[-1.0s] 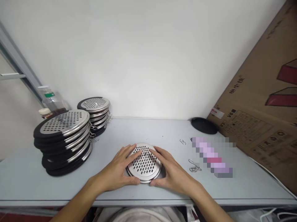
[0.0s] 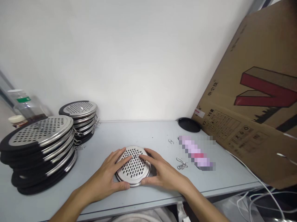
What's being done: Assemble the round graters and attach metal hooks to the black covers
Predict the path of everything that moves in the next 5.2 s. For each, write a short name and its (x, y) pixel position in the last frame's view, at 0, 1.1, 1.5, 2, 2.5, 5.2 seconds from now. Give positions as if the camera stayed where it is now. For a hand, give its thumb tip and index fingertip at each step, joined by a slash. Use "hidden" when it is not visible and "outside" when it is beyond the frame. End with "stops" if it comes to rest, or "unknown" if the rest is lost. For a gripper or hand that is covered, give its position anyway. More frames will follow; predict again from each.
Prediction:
round perforated steel grater: (133, 165) (133, 165) (135, 163) (130, 159) (132, 161) (136, 170)
round black cover: (189, 125) (184, 119) (165, 150) (159, 154) (142, 164) (141, 172)
left hand: (126, 185)/(130, 157) (124, 187)/(129, 156) (128, 187)/(130, 155) (125, 179)/(125, 152) (126, 187)/(128, 155) unknown
right hand: (144, 186)/(142, 154) (190, 115)/(192, 114) (176, 145)/(174, 135) (167, 149)/(166, 142) (153, 181)/(152, 152) unknown

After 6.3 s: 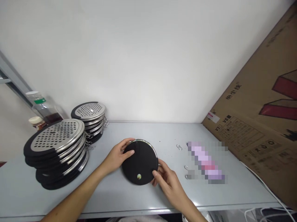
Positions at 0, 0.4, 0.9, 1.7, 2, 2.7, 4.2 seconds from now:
round black cover: (140, 163) (139, 167) (139, 169) (139, 169) (140, 169) (141, 173) (141, 173)
small metal ring hook: (178, 146) (178, 146) (178, 146) (181, 145) (178, 145) (142, 145) (142, 148)
bunch of long metal hooks: (189, 172) (189, 172) (185, 167) (180, 162) stops
left hand: (134, 152)/(135, 141) (135, 153)/(134, 147) (136, 153)/(136, 149) (136, 153)/(136, 149) (136, 153)/(136, 149) (141, 147)/(144, 142) (141, 150)/(141, 148)
right hand: (155, 171)/(152, 160) (158, 170)/(156, 162) (190, 173)/(183, 172) (189, 144)/(183, 144) (181, 147)/(178, 150) (143, 146)/(142, 150) (142, 149)/(142, 149)

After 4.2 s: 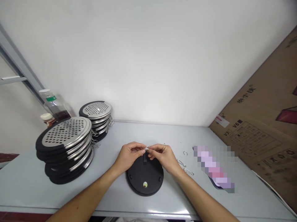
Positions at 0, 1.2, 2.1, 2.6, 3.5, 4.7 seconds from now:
right hand: (147, 150)/(146, 150) (148, 155)/(145, 154) (149, 154)/(149, 160) (149, 151)/(152, 160) (149, 151)/(147, 158) (151, 152)/(145, 150)

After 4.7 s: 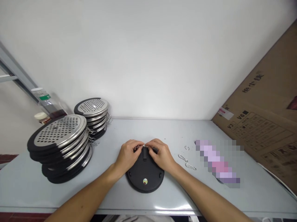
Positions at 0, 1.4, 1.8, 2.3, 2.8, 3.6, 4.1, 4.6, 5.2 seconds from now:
round perforated steel grater: hidden hidden hidden hidden hidden (140, 142) (148, 158) (150, 170) (148, 166)
round black cover: (145, 170) (144, 170) (145, 170) (144, 169) (146, 169) (136, 138) (145, 162) (148, 175) (147, 172)
small metal ring hook: (145, 146) (144, 146) (146, 147) (147, 144) (151, 144) hidden hidden (160, 148) (150, 140)
left hand: (140, 146)/(145, 146) (140, 147)/(145, 148) (142, 148)/(149, 148) (143, 147)/(147, 142) (142, 212)/(155, 161) (130, 130)/(137, 132) (142, 148)/(143, 140) (143, 158)/(144, 154) (144, 153)/(146, 147)
right hand: (151, 148)/(144, 146) (150, 149)/(144, 150) (151, 149)/(145, 150) (155, 147)/(149, 142) (156, 145)/(151, 143) (155, 141)/(152, 140) (155, 138)/(152, 142) (160, 148)/(158, 148) (150, 135)/(147, 139)

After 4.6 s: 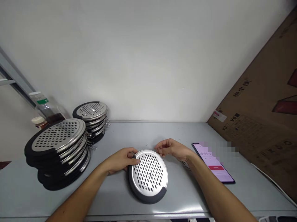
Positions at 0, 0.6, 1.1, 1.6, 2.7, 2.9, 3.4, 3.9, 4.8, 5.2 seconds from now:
small metal ring hook: (158, 150) (148, 143) (148, 146) stops
left hand: (142, 161)/(142, 157) (142, 157)/(145, 150) (142, 160)/(141, 158) (139, 154)/(138, 150) (138, 150)/(138, 150) (138, 150)/(137, 149) (138, 150)/(137, 148) (139, 151)/(139, 149) stops
right hand: (158, 151)/(156, 151) (148, 138)/(146, 142) (147, 143)/(147, 144) (177, 143)/(174, 140) (173, 148)/(175, 152) (189, 153)/(188, 150) (221, 186)/(223, 179) (209, 169)/(216, 162) (210, 171)/(218, 164) (211, 173)/(217, 168)

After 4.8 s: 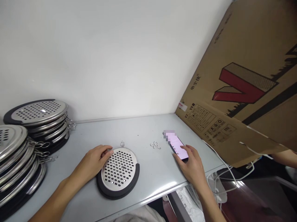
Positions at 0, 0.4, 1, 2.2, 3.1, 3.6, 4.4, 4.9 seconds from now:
right hand: (176, 153)/(181, 146) (176, 155)/(181, 150) (175, 154)/(183, 142) (176, 154)/(183, 144) (176, 153)/(183, 146) (176, 154)/(183, 146) (176, 156)/(175, 150) (176, 154)/(183, 145)

